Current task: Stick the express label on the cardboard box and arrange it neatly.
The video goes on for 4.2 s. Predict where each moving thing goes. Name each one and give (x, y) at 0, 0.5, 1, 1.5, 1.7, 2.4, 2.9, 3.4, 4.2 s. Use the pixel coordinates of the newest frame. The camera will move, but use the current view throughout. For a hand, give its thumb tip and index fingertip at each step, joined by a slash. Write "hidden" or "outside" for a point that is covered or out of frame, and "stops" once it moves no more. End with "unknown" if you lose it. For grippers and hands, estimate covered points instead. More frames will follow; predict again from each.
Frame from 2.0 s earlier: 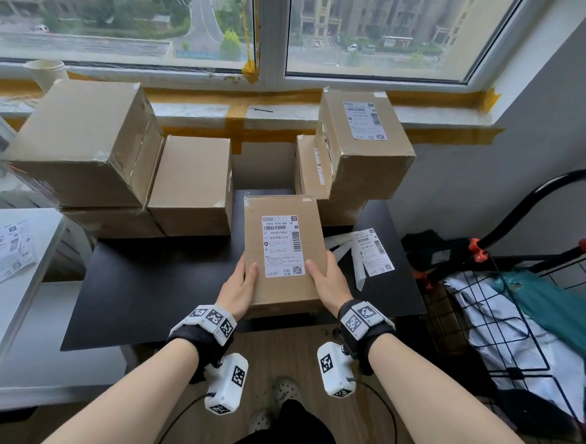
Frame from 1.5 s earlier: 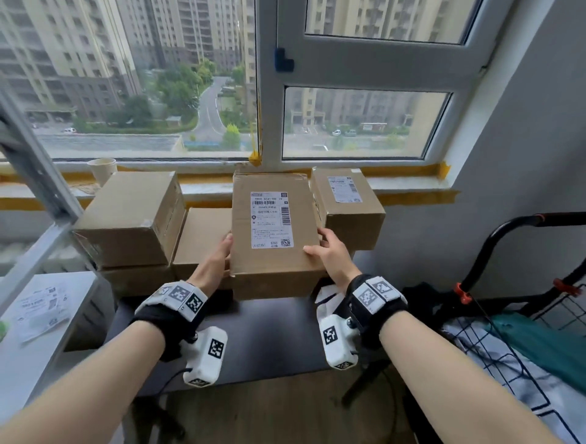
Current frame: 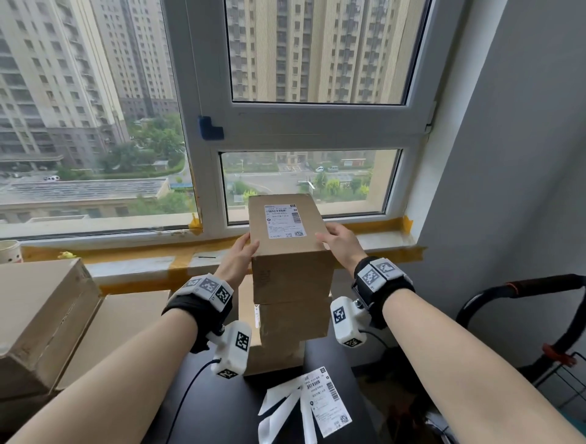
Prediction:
brown cardboard box: (38, 325) (38, 325) (38, 325) (38, 325) (38, 325) (50, 310) (136, 365) (202, 434) (199, 442)
left hand: (258, 237)/(256, 232) (199, 260)/(202, 248) outside outside outside outside outside/(38, 405) outside outside
right hand: (318, 231)/(318, 225) (253, 248)/(267, 241) (60, 356)/(92, 333) outside/(15, 336) outside/(35, 311) (45, 338)/(69, 311) (129, 429)/(156, 372) outside outside/(241, 436)

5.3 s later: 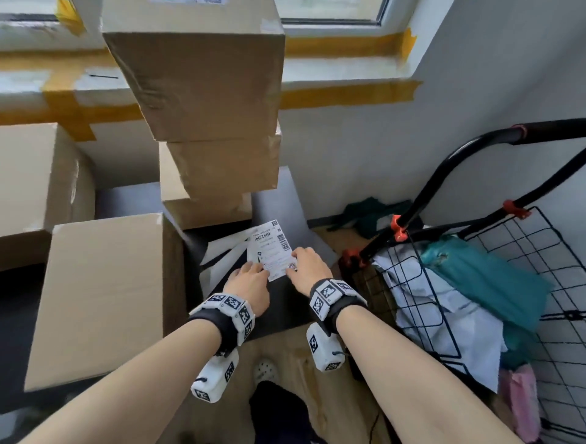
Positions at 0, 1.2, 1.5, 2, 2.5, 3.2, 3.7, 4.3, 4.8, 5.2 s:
white express label: (273, 249) (293, 230) (286, 232) (216, 262) (147, 254) (135, 295) (141, 298) (147, 286) (134, 302) (123, 290)
translucent label backing sheet: hidden hidden hidden hidden hidden hidden hidden (39, 305) (23, 304) (11, 303)
left hand: (264, 283)/(268, 268) (276, 260)/(270, 250) (263, 256)/(262, 250) (174, 314)/(176, 301) (99, 300)/(113, 297) (92, 279)/(97, 285) (92, 279)/(102, 285) (68, 286)/(66, 299) (82, 279)/(80, 290) (50, 280)/(48, 286)
right hand: (288, 267)/(293, 257) (304, 254)/(305, 251) (293, 261)/(295, 257) (207, 294)/(208, 286) (154, 266)/(188, 263) (92, 280)/(99, 275) (91, 282)/(96, 283) (134, 259)/(132, 264) (74, 275)/(85, 280) (110, 267)/(105, 279)

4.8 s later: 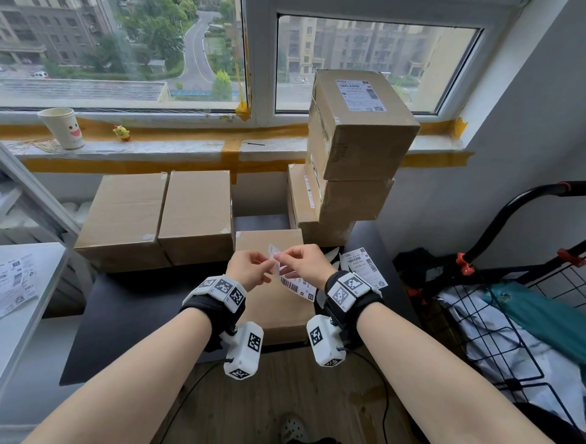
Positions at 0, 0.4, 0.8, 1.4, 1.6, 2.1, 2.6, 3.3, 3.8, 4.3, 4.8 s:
white express label: (296, 282) (287, 274) (284, 252) (291, 232) (287, 226) (292, 213) (310, 210) (293, 230) (275, 250) (278, 268) (270, 260)
translucent label backing sheet: (274, 258) (266, 258) (242, 258) (226, 248) (216, 250) (257, 259) (329, 258) (327, 285) hidden hidden hidden
left hand: (274, 259)/(273, 265) (254, 259)/(254, 261) (221, 258)/(225, 261) (194, 251)/(199, 250) (183, 254)/(191, 254) (237, 256)/(240, 255) (308, 258)/(307, 259) (261, 217)/(274, 233) (261, 257)/(256, 257) (266, 279)/(261, 277) (255, 273)/(252, 274)
right hand: (276, 254)/(276, 260) (289, 254)/(290, 260) (307, 250)/(305, 257) (328, 224)/(324, 229) (326, 217)/(322, 222) (327, 209)/(324, 211) (342, 204)/(337, 206) (315, 223)/(313, 225) (290, 271)/(293, 262) (287, 295)/(295, 278) (285, 278)/(291, 283)

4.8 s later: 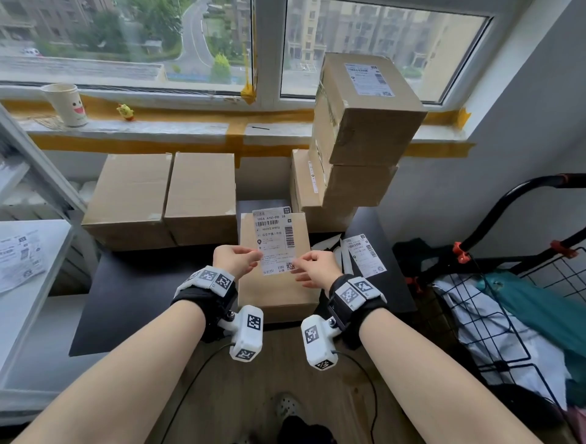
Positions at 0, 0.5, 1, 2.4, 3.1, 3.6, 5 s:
brown cardboard box: (277, 270) (277, 270) (277, 270) (277, 270) (277, 270) (277, 270) (272, 254)
white express label: (275, 241) (277, 250) (277, 254) (275, 258) (276, 274) (276, 274) (274, 242)
left hand: (261, 253)/(257, 254) (263, 257)/(259, 258) (263, 261)/(259, 262) (273, 260)/(268, 235) (265, 298)/(255, 256) (262, 278)/(253, 252) (244, 283)/(240, 262)
right hand: (289, 258)/(295, 264) (292, 270)/(297, 275) (292, 270)/(299, 272) (277, 253)/(282, 229) (288, 293)/(290, 258) (289, 278)/(295, 250) (295, 269)/(298, 251)

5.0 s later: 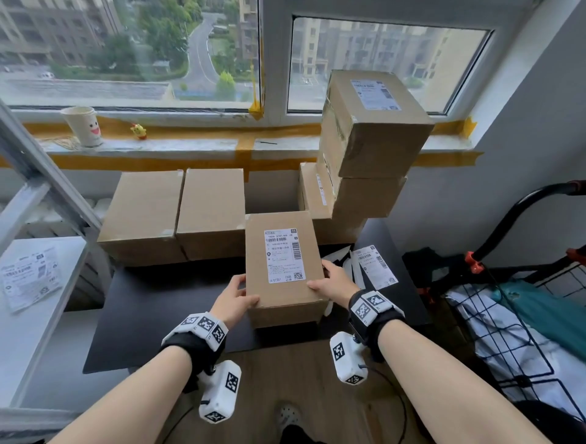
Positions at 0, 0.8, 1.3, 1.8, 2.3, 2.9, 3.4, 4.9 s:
brown cardboard box: (284, 267) (272, 221) (272, 209) (278, 206) stops
brown cardboard box: (211, 211) (211, 211) (211, 211) (211, 211) (212, 203) (216, 228) (217, 263) (260, 287)
white express label: (285, 255) (273, 209) (273, 199) (278, 199) stops
left hand: (256, 297)/(252, 276) (260, 251)/(248, 236) (251, 225)/(241, 234) (207, 238)/(202, 216) (194, 242)/(198, 220) (191, 247)/(180, 225) (182, 274)/(176, 259) (236, 296)/(233, 267)
right hand: (306, 282)/(309, 264) (297, 244)/(302, 220) (296, 223)/(306, 218) (235, 230)/(234, 212) (217, 232)/(208, 207) (217, 261)/(209, 234) (217, 307)/(215, 278) (282, 299)/(292, 274)

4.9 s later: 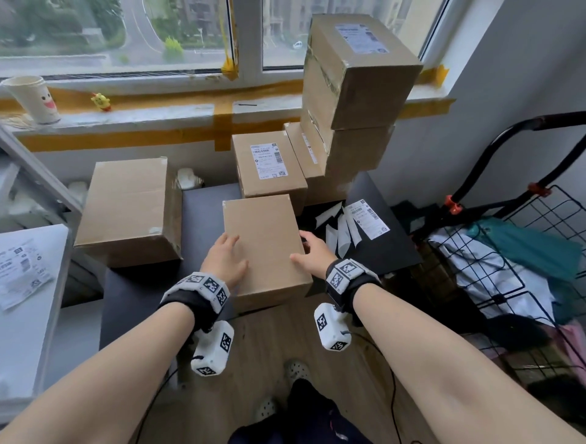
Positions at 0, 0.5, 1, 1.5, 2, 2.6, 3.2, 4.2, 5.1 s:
brown cardboard box: (266, 249) (260, 236) stops
white express label: (367, 219) (367, 219) (367, 219) (366, 218) (374, 215) (371, 201) (355, 202) (331, 228) (324, 232)
left hand: (246, 259)/(237, 232) (334, 231)/(332, 221) (366, 231)/(365, 219) (369, 238)/(370, 223) (368, 234)/(364, 216) (353, 213)/(357, 214) (349, 225)/(347, 229) (334, 200)/(334, 207) (330, 205)/(332, 211)
right hand: (291, 255)/(296, 232) (356, 236)/(350, 230) (378, 225)/(380, 216) (373, 225)/(380, 215) (381, 222)/(386, 219) (380, 208)/(383, 207) (361, 216)/(361, 213) (337, 198)/(331, 199) (330, 205)/(326, 205)

